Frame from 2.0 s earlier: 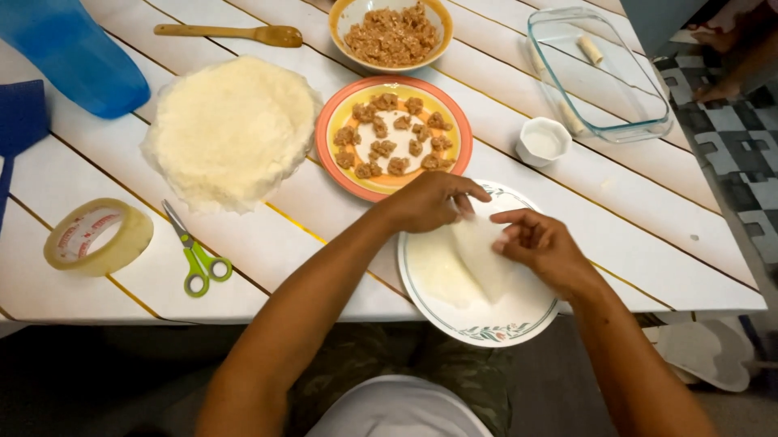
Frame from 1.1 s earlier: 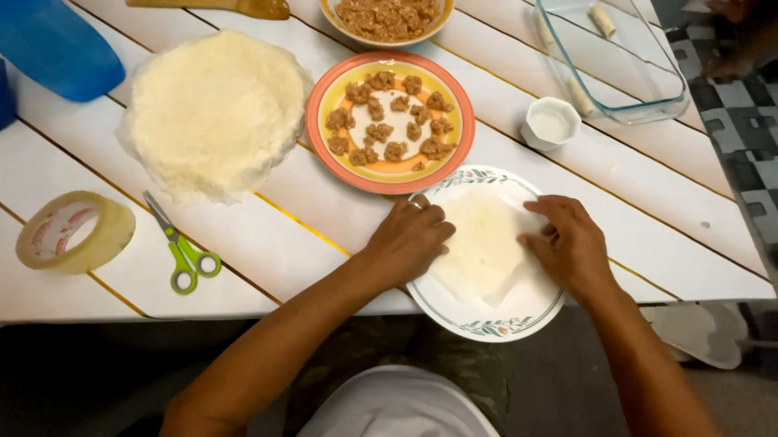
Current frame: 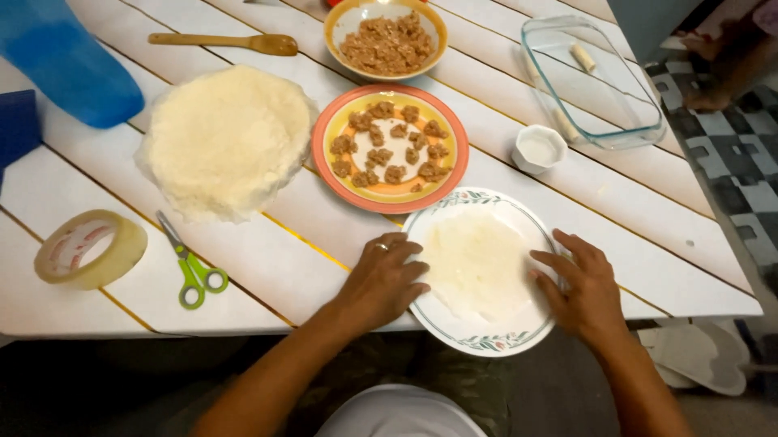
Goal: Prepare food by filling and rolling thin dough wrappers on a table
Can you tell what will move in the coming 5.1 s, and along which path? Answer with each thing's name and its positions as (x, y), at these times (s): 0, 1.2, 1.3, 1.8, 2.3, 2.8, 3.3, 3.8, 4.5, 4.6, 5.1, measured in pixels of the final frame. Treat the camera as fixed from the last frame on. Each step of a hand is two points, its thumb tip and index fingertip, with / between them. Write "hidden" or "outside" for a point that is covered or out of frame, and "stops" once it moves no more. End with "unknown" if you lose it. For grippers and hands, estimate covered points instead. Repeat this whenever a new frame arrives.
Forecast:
portion of brown meat filling: (433, 171) (424, 169) (422, 168) (419, 170) (418, 180) (422, 182) (418, 179) (427, 185) (482, 257) (476, 271) (474, 280)
left hand: (423, 287)/(425, 269) (405, 292)/(396, 276) (405, 292)/(398, 275) (408, 291)/(399, 273) (391, 239)/(387, 221) (412, 185)/(416, 181) (403, 177)/(415, 172) (410, 180)/(414, 177) (414, 226)/(422, 201) (426, 239)/(432, 215) (464, 296)/(470, 271)
right hand: (536, 273)/(534, 255) (435, 180)/(439, 162) (430, 176)/(437, 169) (425, 173)/(442, 174) (428, 183)/(432, 176) (430, 187)/(429, 181) (430, 186)/(428, 182) (436, 189)/(432, 184) (484, 266)/(482, 255) (474, 278)/(474, 266) (482, 291)/(479, 276)

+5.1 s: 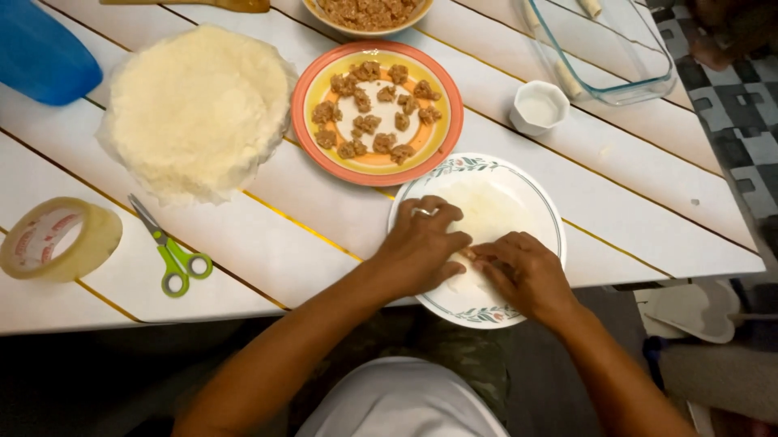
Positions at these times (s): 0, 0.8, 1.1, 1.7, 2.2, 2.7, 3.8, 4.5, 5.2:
left hand: (458, 271)/(465, 245) (464, 257)/(462, 254) (459, 262)/(459, 250) (456, 259)/(456, 254) (455, 259)/(454, 254) (455, 262)/(455, 250) (451, 260)/(453, 254) (412, 208)/(426, 197) (464, 262)/(466, 254)
right hand: (478, 265)/(474, 250) (475, 262)/(477, 258) (476, 269)/(480, 257) (476, 268)/(476, 253) (487, 265)/(480, 260) (484, 271)/(477, 259) (469, 265)/(470, 259) (520, 267)/(518, 241) (484, 267)/(484, 254)

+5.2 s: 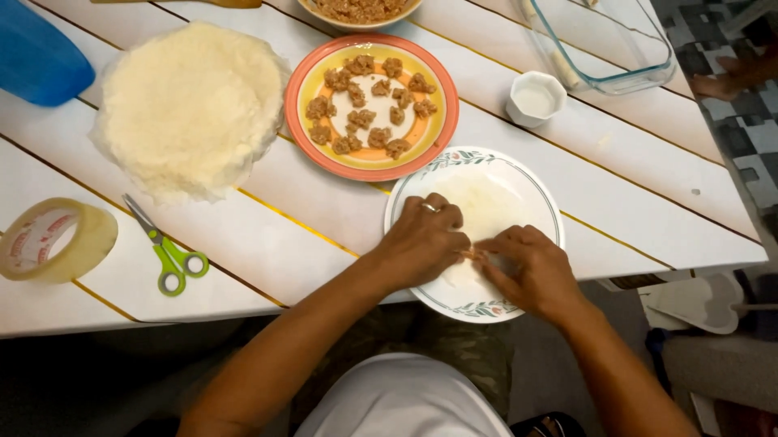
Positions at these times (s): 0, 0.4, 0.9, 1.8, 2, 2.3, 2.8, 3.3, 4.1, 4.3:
left hand: (461, 256)/(462, 248) (464, 260)/(467, 242) (455, 252)/(451, 246) (454, 253)/(452, 246) (452, 256)/(456, 242) (454, 251)/(452, 248) (451, 253)/(451, 246) (421, 216)/(437, 202) (393, 256)/(398, 246) (394, 258)/(398, 247)
right hand: (481, 261)/(480, 248) (479, 264)/(478, 246) (463, 258)/(462, 252) (467, 259)/(470, 251) (467, 258)/(472, 253) (485, 262)/(487, 250) (479, 262)/(476, 253) (526, 241)/(526, 220) (495, 221)/(493, 205) (475, 191)/(476, 175)

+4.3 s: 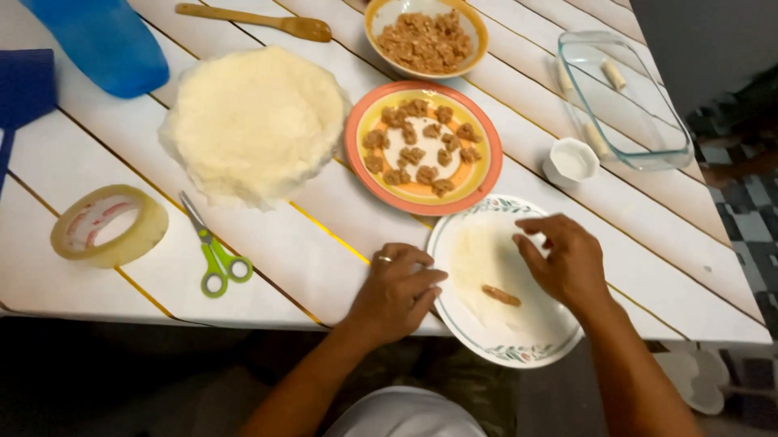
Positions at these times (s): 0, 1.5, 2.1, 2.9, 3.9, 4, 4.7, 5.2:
small pinch of brown meat filling: hidden (448, 185) (447, 184) (458, 187) hidden hidden (528, 260) (527, 305)
left hand: (438, 290)/(443, 280) (435, 287)/(439, 271) (436, 288)/(440, 273) (438, 199)/(447, 191) (452, 184)/(450, 181) (452, 183)/(448, 179) (455, 197)/(463, 183) (481, 277)/(488, 267)
right hand: (519, 238)/(521, 223) (453, 185)/(453, 185) (453, 183)/(453, 184) (468, 187)/(467, 184) (457, 188)/(466, 187) (454, 186)/(464, 185) (534, 264)/(530, 259) (536, 314)/(530, 306)

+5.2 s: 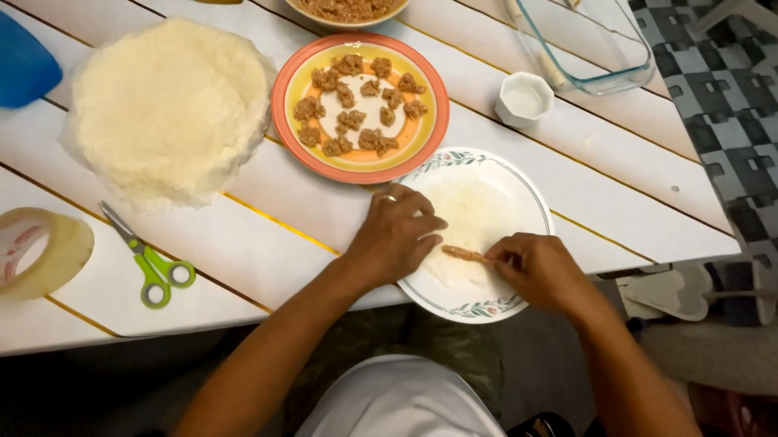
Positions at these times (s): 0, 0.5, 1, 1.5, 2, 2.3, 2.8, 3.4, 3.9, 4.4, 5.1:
left hand: (436, 240)/(441, 229) (450, 255)/(450, 251) (441, 252)/(444, 242) (437, 252)/(441, 240) (433, 256)/(438, 241) (432, 256)/(437, 242) (431, 242)/(437, 229) (443, 257)/(444, 249) (441, 254)/(440, 249) (448, 257)/(451, 246) (454, 255)/(451, 250)
right hand: (497, 268)/(491, 261) (491, 264)/(491, 255) (502, 271)/(491, 253) (505, 270)/(494, 242) (493, 261)/(487, 254) (489, 267)/(485, 249) (510, 257)/(503, 238) (495, 265)/(494, 255) (495, 274)/(488, 266) (489, 267)/(485, 251) (478, 268)/(474, 256)

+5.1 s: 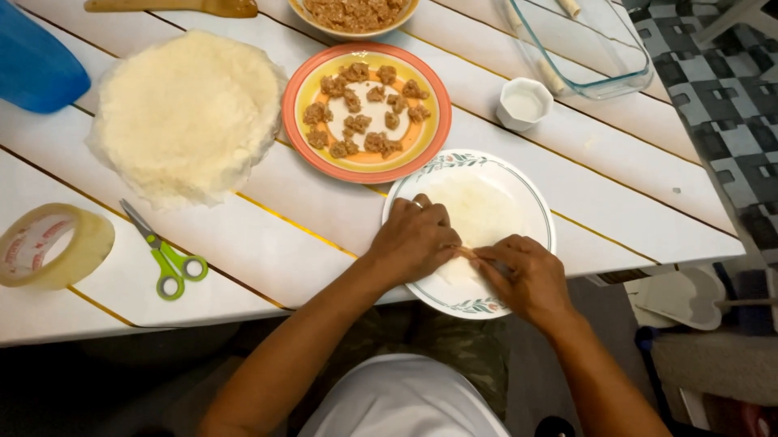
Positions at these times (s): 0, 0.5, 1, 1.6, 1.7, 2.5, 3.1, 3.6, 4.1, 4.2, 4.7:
left hand: (456, 252)/(452, 247) (421, 242)/(431, 224) (432, 281)/(439, 264) (446, 257)/(458, 250) (450, 279)/(458, 250) (451, 246)/(464, 236) (451, 230)/(465, 217) (453, 222)/(463, 211) (455, 240)/(458, 244) (454, 239)/(455, 244) (464, 243)/(457, 244)
right hand: (479, 264)/(475, 253) (505, 260)/(506, 237) (488, 288)/(485, 269) (487, 274)/(484, 265) (490, 274)/(486, 263) (492, 263)/(491, 254) (512, 244)/(507, 235) (477, 252)/(473, 242) (479, 253)/(475, 239) (483, 255)/(483, 231) (483, 250)/(474, 245)

